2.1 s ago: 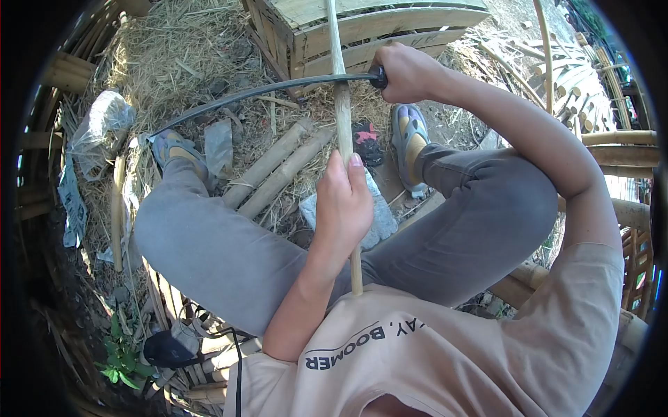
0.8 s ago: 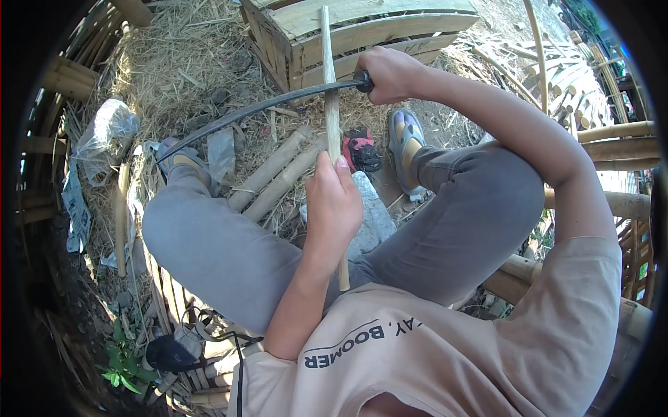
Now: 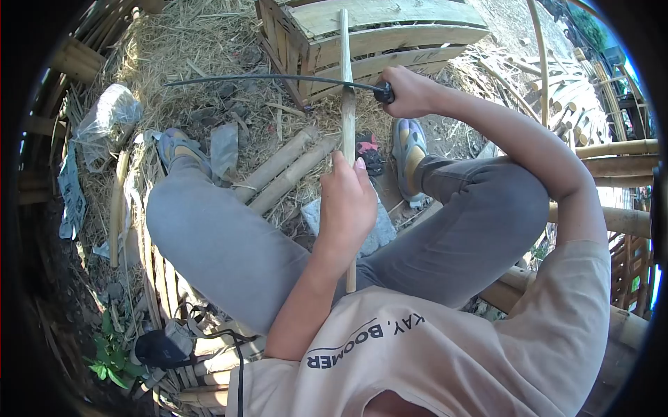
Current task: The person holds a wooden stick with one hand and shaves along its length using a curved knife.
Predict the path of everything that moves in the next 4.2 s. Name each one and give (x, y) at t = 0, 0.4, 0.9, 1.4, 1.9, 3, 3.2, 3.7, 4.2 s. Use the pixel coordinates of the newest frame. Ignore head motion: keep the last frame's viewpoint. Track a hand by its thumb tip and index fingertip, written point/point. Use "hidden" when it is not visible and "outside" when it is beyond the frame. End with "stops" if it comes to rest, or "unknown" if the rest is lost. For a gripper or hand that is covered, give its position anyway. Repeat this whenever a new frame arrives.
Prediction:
curved knife with black handle: (292, 77) (288, 77) (284, 87) (300, 71) (289, 78) (303, 69) (309, 74) (379, 39) (435, 46)
left hand: (358, 160)/(351, 171) (356, 160)/(349, 170) (357, 159)/(353, 170) (354, 160)/(348, 170) (369, 158)/(358, 167) (373, 160)/(354, 166) (360, 148)/(348, 158) (350, 152)/(344, 161) (345, 152)/(343, 165)
right hand: (390, 104)/(390, 97) (390, 106)/(395, 99) (394, 94)/(389, 86) (400, 99)/(401, 94) (395, 103)/(394, 96) (395, 107)/(392, 102) (392, 100)/(406, 96) (479, 57)/(474, 51) (529, 72)/(532, 66)

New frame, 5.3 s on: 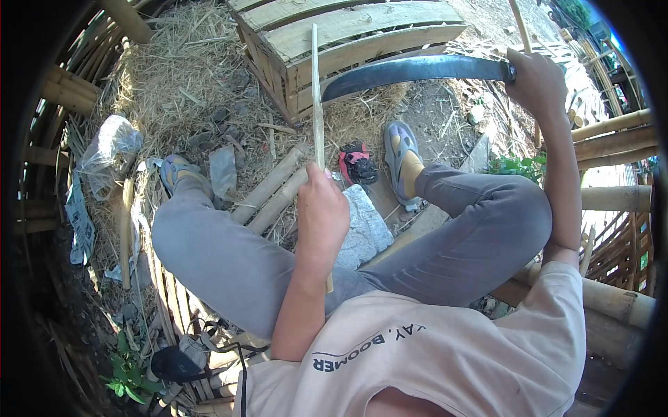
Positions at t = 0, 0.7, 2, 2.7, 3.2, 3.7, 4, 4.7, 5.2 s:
wooden stick: (319, 148) (314, 147) (309, 144) (328, 147) (334, 146) stops
curved knife with black handle: (426, 68) (417, 81) (412, 71) (353, 94) (300, 106) (286, 109) (286, 110) (287, 114) (297, 98)
left hand: (327, 173)/(322, 177) (325, 166)/(323, 176) (316, 161)/(318, 174) (334, 160)/(341, 173) (345, 161)/(347, 176) (352, 162)/(350, 178) (360, 167)/(351, 178) stops
right hand: (514, 74)/(517, 66) (513, 95)/(508, 87) (503, 89)/(499, 76) (449, 102)/(442, 96) (393, 108)/(391, 101) (380, 111)/(385, 101) (385, 109)/(383, 100) (383, 97)/(380, 88) (388, 110)/(384, 97)

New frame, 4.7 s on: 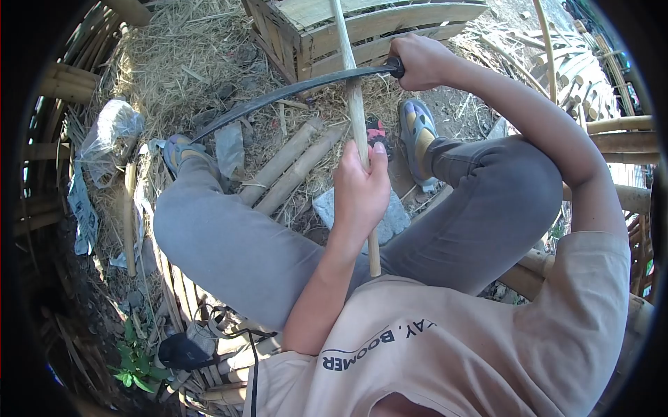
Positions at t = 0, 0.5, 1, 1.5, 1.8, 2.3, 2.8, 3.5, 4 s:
wooden stick: (358, 123) (359, 124) (363, 123) (363, 121) (367, 127) (340, 122) (354, 124) stops
curved knife with black handle: (301, 87) (312, 70) (299, 78) (298, 89) (316, 38) (304, 52) (298, 85) (322, 40) (300, 92)
left hand: (380, 145)/(374, 158) (384, 147)/(376, 156) (389, 144)/(382, 159) (374, 141)/(373, 152) (377, 150)/(379, 164) (344, 163)/(336, 156) (360, 167)/(350, 159) stops
right hand: (407, 71)/(403, 62) (412, 85)/(407, 72) (406, 92)/(401, 80) (408, 78)/(401, 69) (415, 62)/(415, 53) (386, 84)/(404, 69) (407, 79)/(403, 71) (417, 65)/(419, 58) (409, 86)/(401, 78)

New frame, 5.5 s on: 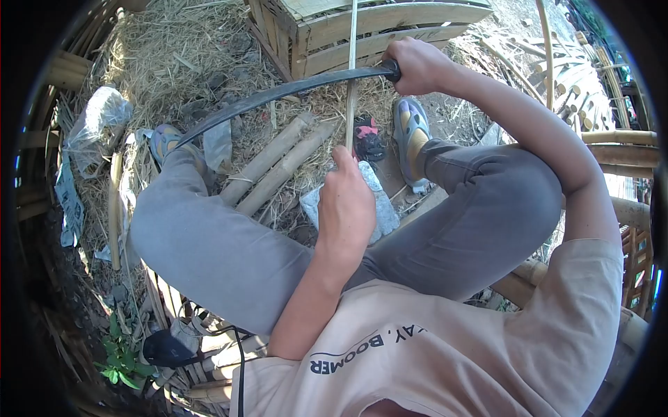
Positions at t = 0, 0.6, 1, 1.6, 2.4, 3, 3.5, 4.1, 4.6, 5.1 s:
curved knife with black handle: (292, 88) (307, 59) (304, 58) (300, 106) (334, 9) (290, 93) (314, 35) (277, 80) (290, 94) (307, 42)
right hand: (400, 78)/(395, 68) (411, 77)/(407, 71) (410, 66)/(404, 59) (404, 85)/(399, 77) (425, 63)/(423, 60) (402, 82)/(392, 74) (405, 68)/(410, 61) (382, 88)/(389, 81) (400, 77)/(398, 67) (403, 73)/(401, 69)

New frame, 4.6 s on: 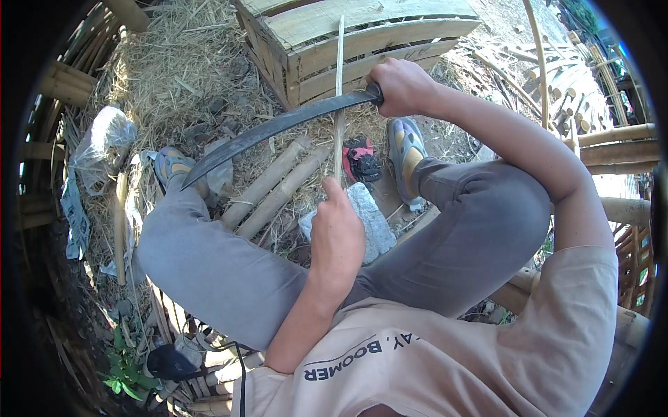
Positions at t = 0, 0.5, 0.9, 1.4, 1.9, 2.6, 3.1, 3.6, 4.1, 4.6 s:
wooden stick: (338, 151) (336, 155) (337, 149) (334, 150) (338, 149) (318, 161) (337, 180) (348, 191) (335, 181) (337, 171)
curved knife with black handle: (284, 122) (298, 70) (274, 132) (309, 40) (282, 115) (274, 111) (298, 124) (310, 134) (296, 126) (290, 142)
left hand: (340, 198)/(333, 192) (345, 188)/(334, 192) (346, 183)/(339, 190) (340, 187)/(334, 194) (344, 187)/(339, 190) (341, 201)/(342, 210) (370, 228)/(361, 230) (369, 231)/(364, 238) (360, 222)/(358, 229) (326, 210)/(349, 235)
right hand: (387, 100)/(385, 91) (390, 96)/(389, 92) (381, 110)/(376, 103) (408, 84)/(411, 79) (374, 110)/(379, 99) (368, 121)/(382, 106) (392, 125)/(410, 110) (397, 137)/(413, 121) (391, 130)/(411, 115) (378, 132)/(385, 117)

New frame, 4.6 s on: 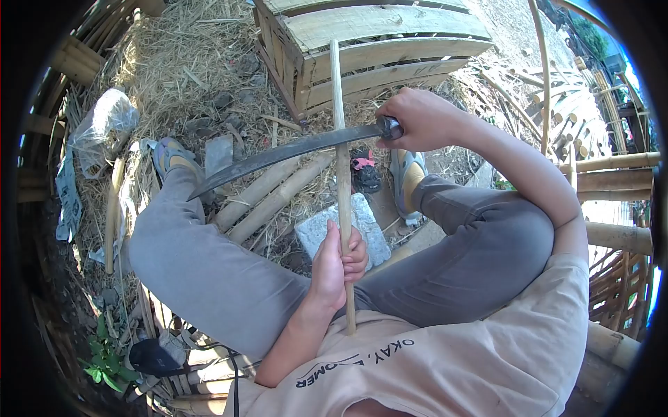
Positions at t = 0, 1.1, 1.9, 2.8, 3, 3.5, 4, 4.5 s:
wooden stick: (343, 181) (347, 177) (343, 179) (346, 175) (345, 175) (349, 176) (358, 188) (346, 179)
curved knife with black handle: (299, 147) (292, 164) (301, 116) (294, 169) (294, 169) (315, 168) (320, 163) (308, 158)
left hand: (329, 219)/(350, 246) (361, 231)/(355, 240) (350, 226)/(351, 239) (355, 228)/(355, 233) (354, 228)/(356, 234) (355, 228)/(360, 240) (363, 233)/(364, 247) (352, 227)/(357, 240)
right hand: (387, 145)/(396, 132) (398, 149)/(392, 137) (389, 125)/(399, 120) (388, 154)/(388, 149) (391, 152)/(389, 146) (398, 142)/(399, 131) (405, 145)/(404, 136) (396, 129)/(396, 123)

